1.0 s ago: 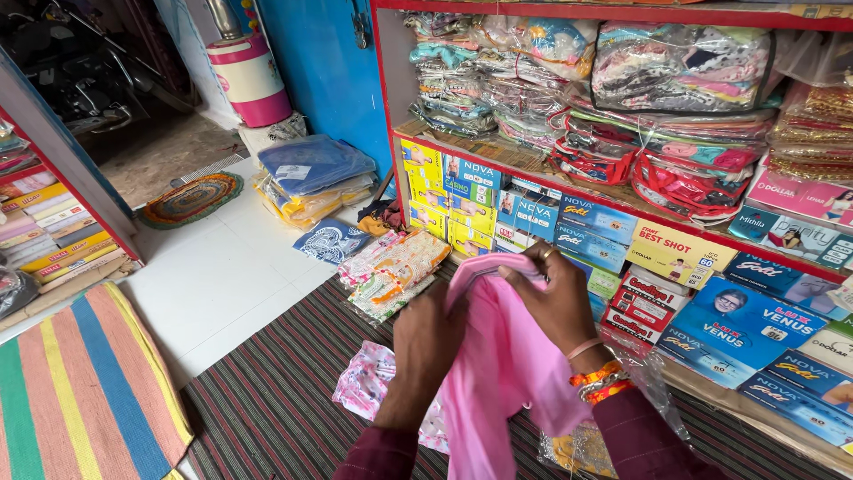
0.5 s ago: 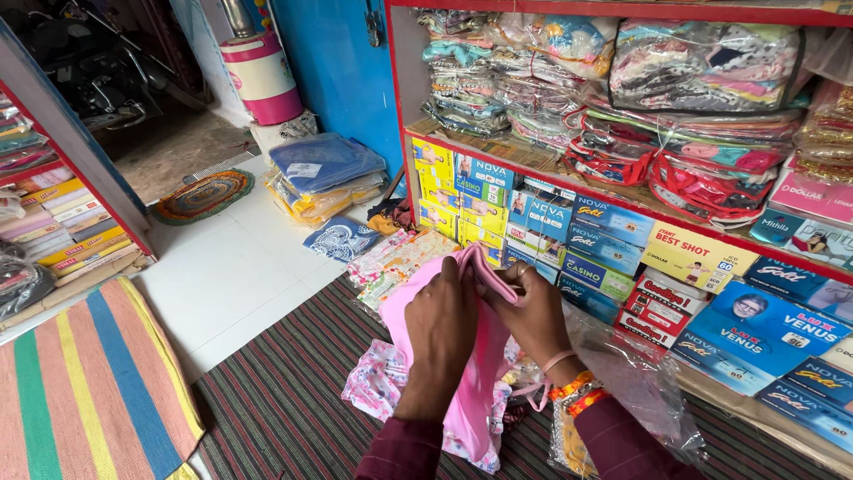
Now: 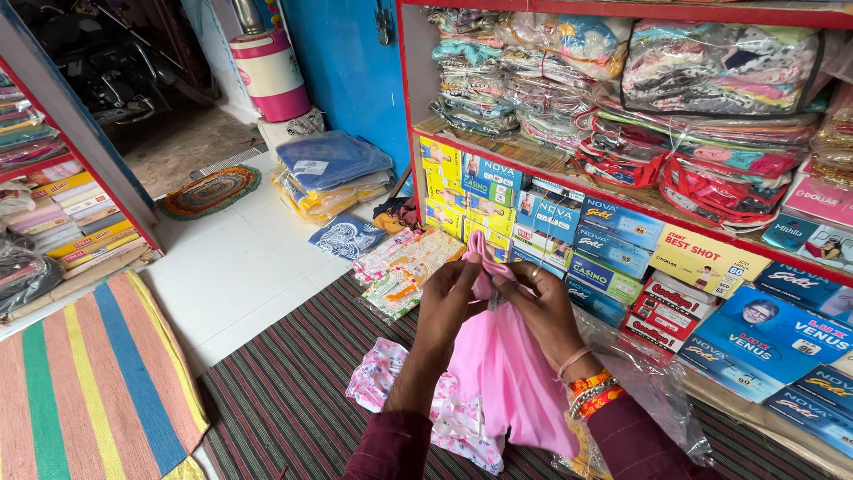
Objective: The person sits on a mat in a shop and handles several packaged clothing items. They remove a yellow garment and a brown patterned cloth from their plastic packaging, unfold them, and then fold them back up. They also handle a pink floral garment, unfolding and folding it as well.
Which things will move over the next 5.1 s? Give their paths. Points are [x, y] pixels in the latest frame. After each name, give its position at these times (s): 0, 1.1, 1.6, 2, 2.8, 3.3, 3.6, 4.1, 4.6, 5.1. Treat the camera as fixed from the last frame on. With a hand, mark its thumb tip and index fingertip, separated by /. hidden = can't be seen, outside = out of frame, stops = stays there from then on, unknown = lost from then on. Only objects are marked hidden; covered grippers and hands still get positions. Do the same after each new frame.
pink garment with silver waistband: [501, 353] [503, 354] [499, 343] [489, 357] [508, 310] [501, 347] [485, 343] [467, 320] [464, 322] [448, 309]
left hand: [473, 260]/[482, 265] [498, 301]/[482, 255] [476, 286]/[432, 225] [453, 321]/[472, 291] [427, 292]/[435, 317] [494, 316]/[474, 267] [465, 289]/[462, 273] [433, 270]/[426, 272] [464, 276]/[458, 259] [447, 271]/[436, 250]
right hand: [497, 283]/[492, 268] [496, 315]/[496, 246] [521, 288]/[507, 276] [539, 266]/[527, 250] [607, 238]/[587, 226] [519, 281]/[506, 266] [515, 336]/[523, 256] [500, 294]/[509, 264] [495, 325]/[476, 276] [519, 294]/[509, 264]

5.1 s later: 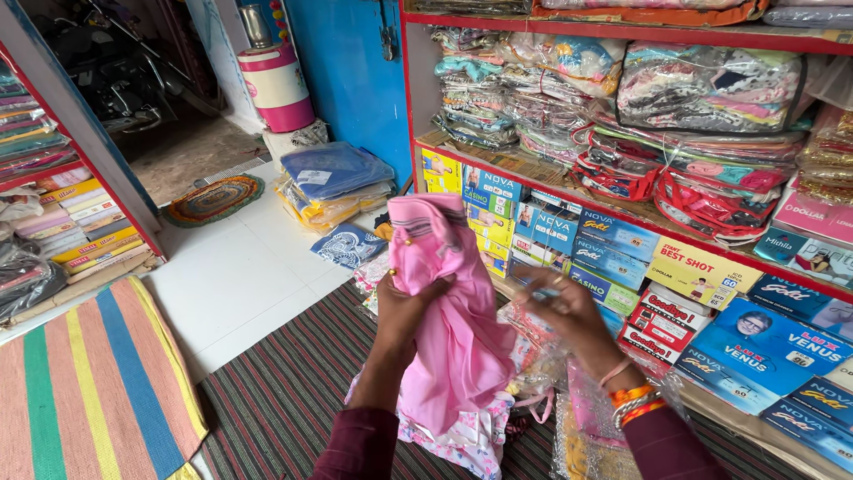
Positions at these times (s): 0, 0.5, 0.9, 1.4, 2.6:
pink garment with silver waistband: [450, 317] [466, 319] [467, 315] [505, 331] [479, 342]
left hand: [449, 280]/[439, 260] [462, 280]/[452, 258] [459, 305]/[449, 278] [491, 340]/[504, 299] [460, 326]/[456, 317]
right hand: [520, 304]/[511, 273] [500, 358]/[478, 351] [497, 330]/[471, 331] [591, 278]/[519, 274] [477, 332]/[481, 306]

